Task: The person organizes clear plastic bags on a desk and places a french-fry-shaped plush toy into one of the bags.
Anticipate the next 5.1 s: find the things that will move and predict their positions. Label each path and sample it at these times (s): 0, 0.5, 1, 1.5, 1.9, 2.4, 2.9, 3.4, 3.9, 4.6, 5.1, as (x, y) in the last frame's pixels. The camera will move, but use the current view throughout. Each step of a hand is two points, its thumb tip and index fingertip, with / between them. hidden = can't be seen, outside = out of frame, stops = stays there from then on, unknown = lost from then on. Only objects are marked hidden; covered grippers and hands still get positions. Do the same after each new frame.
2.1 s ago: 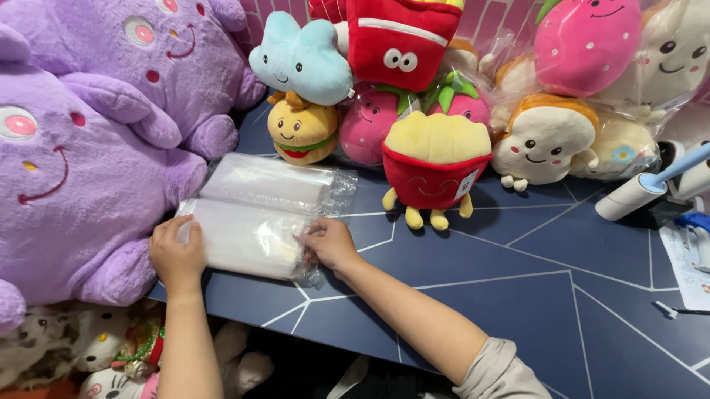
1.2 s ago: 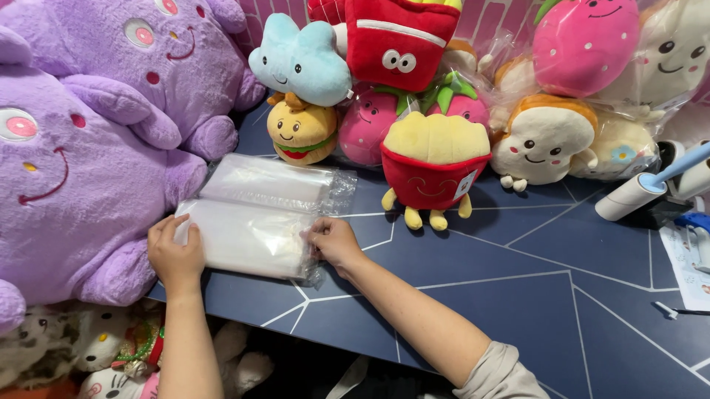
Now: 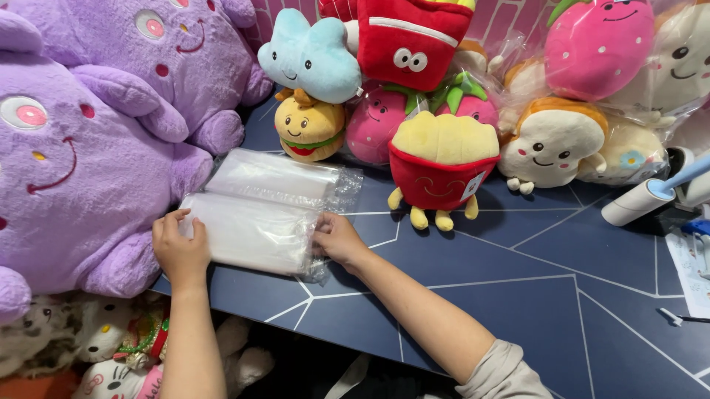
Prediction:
left hand: (196, 223)/(188, 216) (207, 225)/(203, 216) (301, 264)/(279, 228) (291, 257)/(271, 228) (288, 256)/(269, 228) (291, 258)/(270, 228) (202, 225)/(190, 214) (202, 230)/(192, 216) stops
right hand: (304, 234)/(310, 231) (309, 240)/(314, 226) (309, 242)/(312, 229) (313, 244)/(317, 230) (333, 242)/(333, 231) (352, 241)/(355, 226) (345, 236)/(345, 220) (341, 230)/(347, 211) (327, 232)/(334, 212) (343, 232)/(342, 220) (336, 242)/(332, 239)

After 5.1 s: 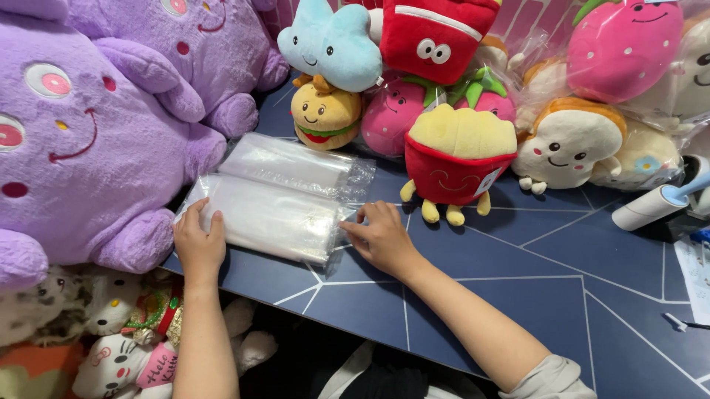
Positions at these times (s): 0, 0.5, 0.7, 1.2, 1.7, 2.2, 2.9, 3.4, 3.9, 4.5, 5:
left hand: (218, 214)/(208, 202) (218, 214)/(209, 203) (218, 215)/(209, 202) (219, 215)/(210, 203) (218, 215)/(210, 203) (223, 214)/(208, 201) (259, 224)/(251, 219) (330, 258)/(316, 242) (270, 228)/(259, 221) (219, 213)/(207, 205) (211, 230)/(207, 206)
right hand: (349, 231)/(346, 228) (335, 225)/(338, 228) (334, 227)/(344, 232) (334, 240)/(332, 238) (329, 241)/(334, 243) (323, 243)/(324, 241) (376, 225)/(365, 210) (349, 231)/(351, 233) (329, 218)/(336, 220) (331, 216)/(337, 217) (334, 212)/(340, 214)

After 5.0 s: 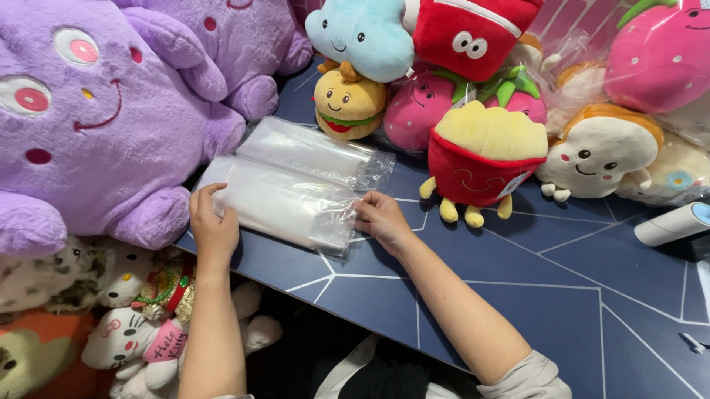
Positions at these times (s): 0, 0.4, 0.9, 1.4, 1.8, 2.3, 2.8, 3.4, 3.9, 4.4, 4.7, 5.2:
right hand: (351, 204)/(357, 207) (345, 202)/(349, 204) (333, 209)/(343, 206) (335, 210)/(336, 216) (334, 210)/(334, 215) (349, 220)/(350, 223) (351, 218)/(352, 223) (373, 222)/(382, 203) (370, 220)/(377, 206) (363, 219)/(350, 210) (353, 224)/(343, 214) (363, 211)/(360, 213)

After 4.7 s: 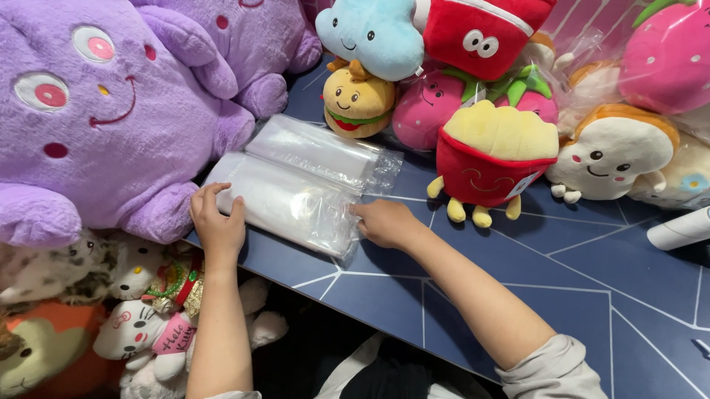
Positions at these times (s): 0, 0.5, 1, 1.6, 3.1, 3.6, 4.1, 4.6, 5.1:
large pack of clear plastic bags: (283, 204) (284, 202) (284, 203) (289, 205) (305, 207) (305, 207) (303, 205) stops
single clear plastic bag: hidden hidden hidden hidden (349, 219) (350, 218) (349, 217) (355, 220) (380, 226)
left hand: (239, 200)/(228, 187) (243, 201)/(232, 189) (241, 198)/(229, 188) (241, 199)/(230, 188) (385, 293)/(389, 288) (389, 282)/(403, 270) (394, 294)/(381, 250) (398, 290)/(372, 247) (398, 288)/(373, 246)
right hand: (361, 221)/(351, 211) (371, 208)/(369, 210) (377, 212)/(360, 210) (391, 209)/(369, 200) (437, 227)/(432, 217) (433, 223)/(428, 222) (434, 224)/(429, 223) (442, 227)/(437, 224) (478, 245)/(472, 239)

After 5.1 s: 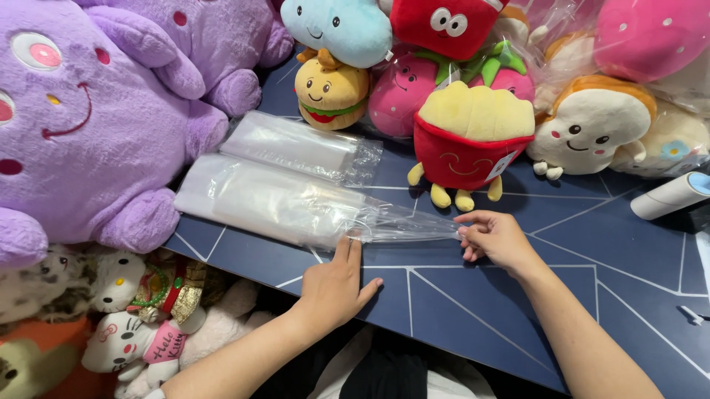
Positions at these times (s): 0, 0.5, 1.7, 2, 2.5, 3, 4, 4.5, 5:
single clear plastic bag: (361, 218) (391, 228) (468, 256) (466, 257) (485, 259) (508, 266) (497, 266) (514, 274) (512, 265)
left hand: (381, 279)/(354, 239) (372, 274)/(350, 236) (377, 276)/(349, 231) (369, 268)/(341, 234) (444, 325)/(445, 286) (438, 294)/(421, 292) (406, 270)/(414, 252) (421, 277)/(424, 277) (423, 267)/(372, 199)
right hand: (459, 231)/(453, 225) (487, 242)/(481, 234) (584, 263)/(580, 263) (584, 260)/(579, 260) (495, 313)/(494, 266) (609, 233)/(599, 236) (590, 242)/(584, 247) (554, 270)/(566, 239) (614, 321)/(595, 298)

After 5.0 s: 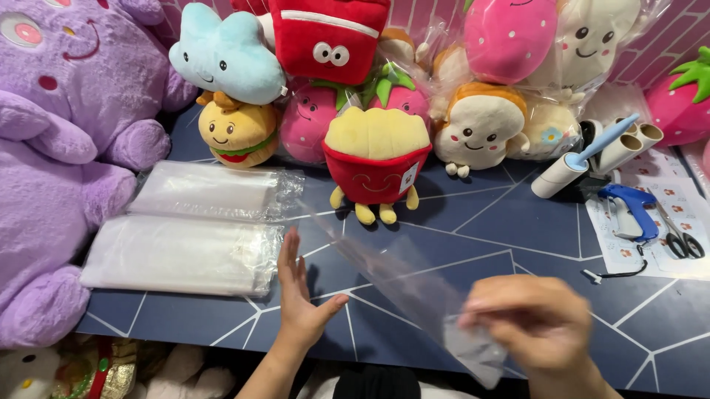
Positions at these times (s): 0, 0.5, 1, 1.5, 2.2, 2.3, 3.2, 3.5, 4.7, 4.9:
single clear plastic bag: (402, 288) (435, 278) (411, 291) (403, 289) (402, 289) (401, 288) (410, 289) (408, 285) stops
left hand: (346, 295)/(288, 236) (346, 250)/(345, 236) (381, 259)/(373, 231) (386, 312)/(386, 266) (381, 309)/(383, 263) (388, 293)/(388, 263) (391, 266)/(390, 263) (395, 276)/(396, 265) (392, 271)/(389, 268) (391, 270)/(389, 267)
right hand: (487, 325)/(472, 305) (562, 267)/(559, 264) (513, 324)/(510, 333) (492, 252)/(490, 262) (481, 255)/(492, 268) (479, 255)/(489, 268) (491, 249)/(486, 261) (479, 258)/(484, 261) (402, 171)/(419, 125) (394, 172)/(407, 140)

